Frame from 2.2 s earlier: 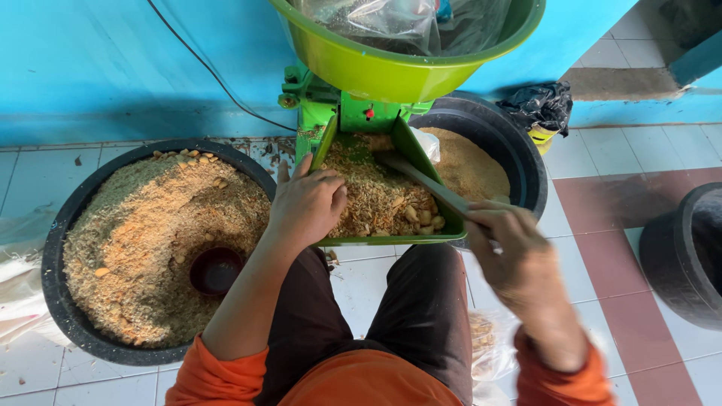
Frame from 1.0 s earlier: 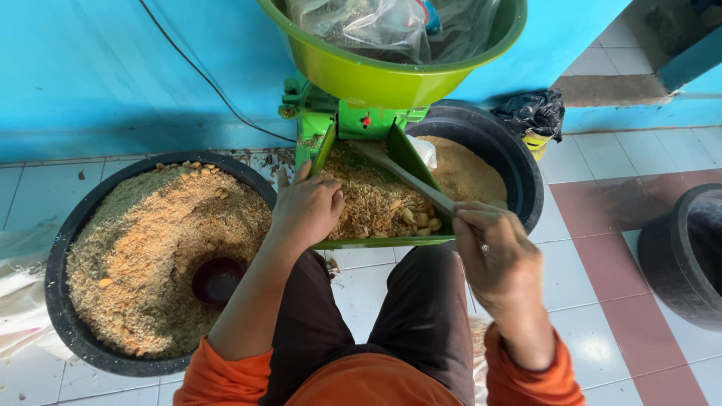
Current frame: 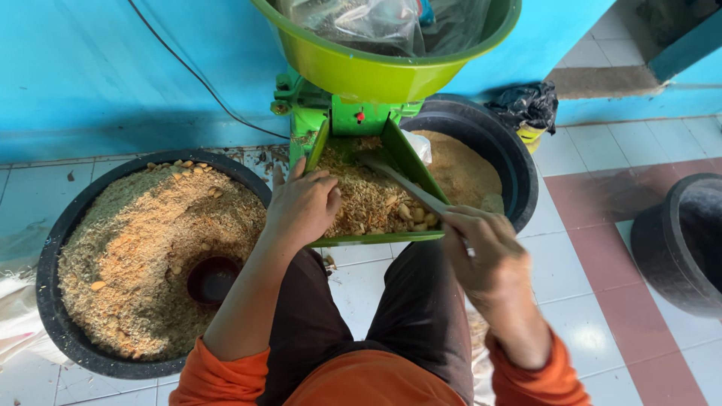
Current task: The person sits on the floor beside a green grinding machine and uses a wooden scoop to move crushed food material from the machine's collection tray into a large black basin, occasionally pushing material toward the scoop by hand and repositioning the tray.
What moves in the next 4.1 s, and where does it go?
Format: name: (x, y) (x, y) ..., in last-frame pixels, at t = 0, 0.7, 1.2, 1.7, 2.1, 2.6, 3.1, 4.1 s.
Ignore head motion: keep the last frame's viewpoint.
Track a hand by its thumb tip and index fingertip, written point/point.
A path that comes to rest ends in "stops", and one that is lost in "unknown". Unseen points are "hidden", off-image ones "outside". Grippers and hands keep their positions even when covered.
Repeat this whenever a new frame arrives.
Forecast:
wooden spatula: (420, 193) (422, 179) (411, 188) (395, 175) (399, 177) (398, 169) (430, 177) (500, 190)
right hand: (450, 231)/(454, 223) (473, 197)/(481, 191) (436, 222)/(441, 211) (413, 208)/(415, 195) (425, 210)/(428, 201) (410, 198)/(412, 185) (488, 199)/(497, 195) (607, 244)/(602, 248)

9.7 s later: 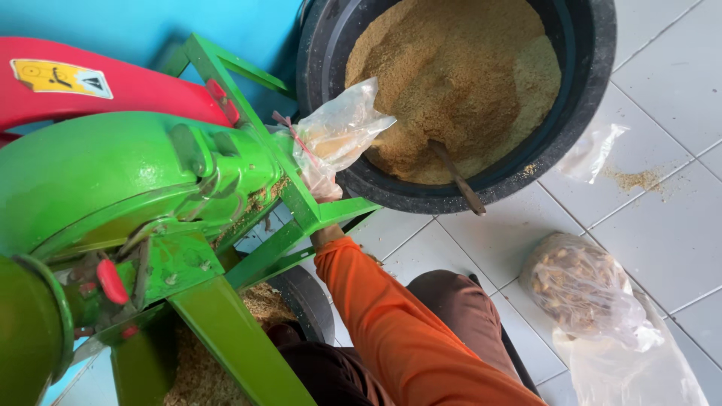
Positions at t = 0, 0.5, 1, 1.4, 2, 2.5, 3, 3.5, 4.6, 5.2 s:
wooden spatula: (457, 177) (457, 177) (457, 177) (439, 170) (445, 180) (397, 190) (401, 197) (464, 191) hidden hidden
right hand: (286, 117)/(270, 114) (300, 134)/(287, 129) (279, 217)/(275, 216) (435, 187)/(439, 179) (458, 187)/(447, 172) (397, 194)/(398, 189) (404, 197)/(404, 185) (470, 198)/(472, 189) (476, 190)/(487, 170) (447, 199)/(444, 194)

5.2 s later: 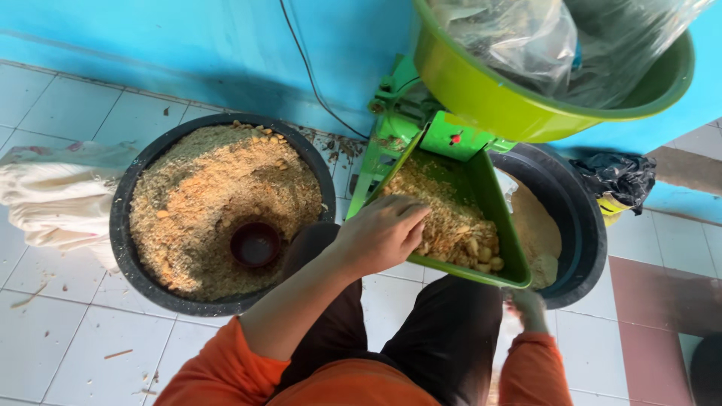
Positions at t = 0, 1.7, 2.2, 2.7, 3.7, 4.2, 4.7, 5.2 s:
left hand: (419, 227)/(424, 210) outside (405, 196)/(420, 163) (416, 215)/(421, 178) (376, 191)/(374, 153) (376, 186)/(370, 142) (384, 184)/(377, 142) (371, 178)/(363, 136)
right hand: (508, 262)/(505, 260) (565, 166)/(577, 152) outside (516, 277)/(537, 270) (506, 371)/(516, 370) (542, 377)/(536, 376) (471, 313)/(446, 304) (474, 317)/(450, 306)

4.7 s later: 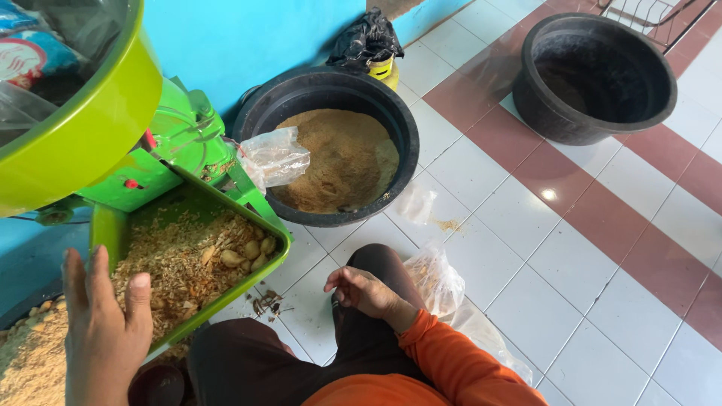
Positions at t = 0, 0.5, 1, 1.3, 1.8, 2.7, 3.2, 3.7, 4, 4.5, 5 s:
wooden spatula: (342, 209) (342, 209) (342, 209) (342, 209) (342, 203) (377, 178) (369, 186) (379, 179) (446, 166) (399, 163) (382, 179)
left hand: (142, 276)/(96, 250) (135, 279)/(84, 254) (155, 289)/(97, 266) (150, 304)/(90, 290) (133, 323)/(70, 316) (152, 299)/(94, 291) (154, 292)/(95, 282) (145, 286)/(77, 282) (155, 287)/(92, 279) (168, 281)/(116, 270) (154, 288)/(105, 283)
right hand: (348, 265)/(330, 277) (354, 264)/(335, 273) (359, 224)/(364, 217) (344, 224)/(346, 205) (340, 205)/(337, 200) (392, 176)/(392, 172) (397, 192)/(392, 191) (406, 220)/(396, 209) (450, 212)/(450, 201) (414, 214)/(409, 205) (399, 225)/(392, 218)

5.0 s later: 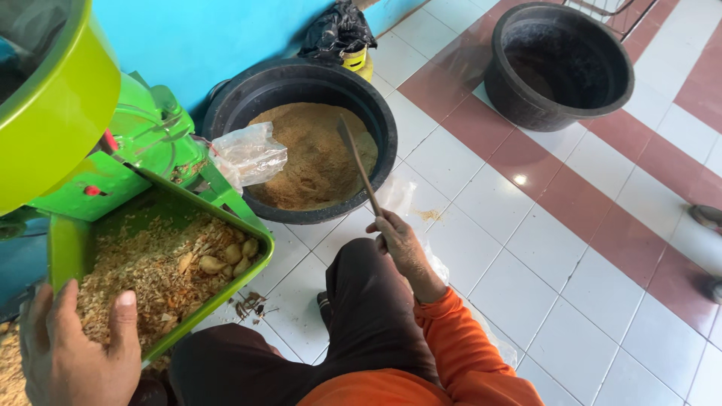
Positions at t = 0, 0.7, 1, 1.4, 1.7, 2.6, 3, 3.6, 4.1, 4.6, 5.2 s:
wooden spatula: (362, 173) (367, 171) (378, 178) (379, 183) (379, 187) (392, 180) (356, 224) (305, 209) (246, 238) (297, 253) (275, 246)
left hand: (126, 301)/(69, 300) (126, 302)/(73, 300) (119, 306)/(70, 303) (117, 308)/(72, 304) (116, 309)/(73, 304) (149, 289)/(122, 273) (153, 287)/(133, 270) (91, 304)/(82, 293) (130, 293)/(121, 279) (189, 277)/(186, 259) (218, 250)/(219, 239)
right hand: (382, 219)/(374, 212) (392, 217)/(385, 210) (395, 223)/(394, 212) (389, 231)/(403, 208) (396, 229)/(404, 208) (472, 200)/(488, 195) (461, 224)/(488, 202) (422, 206)/(447, 180) (346, 234)/(380, 209) (379, 233)/(420, 207) (346, 227)/(378, 205)

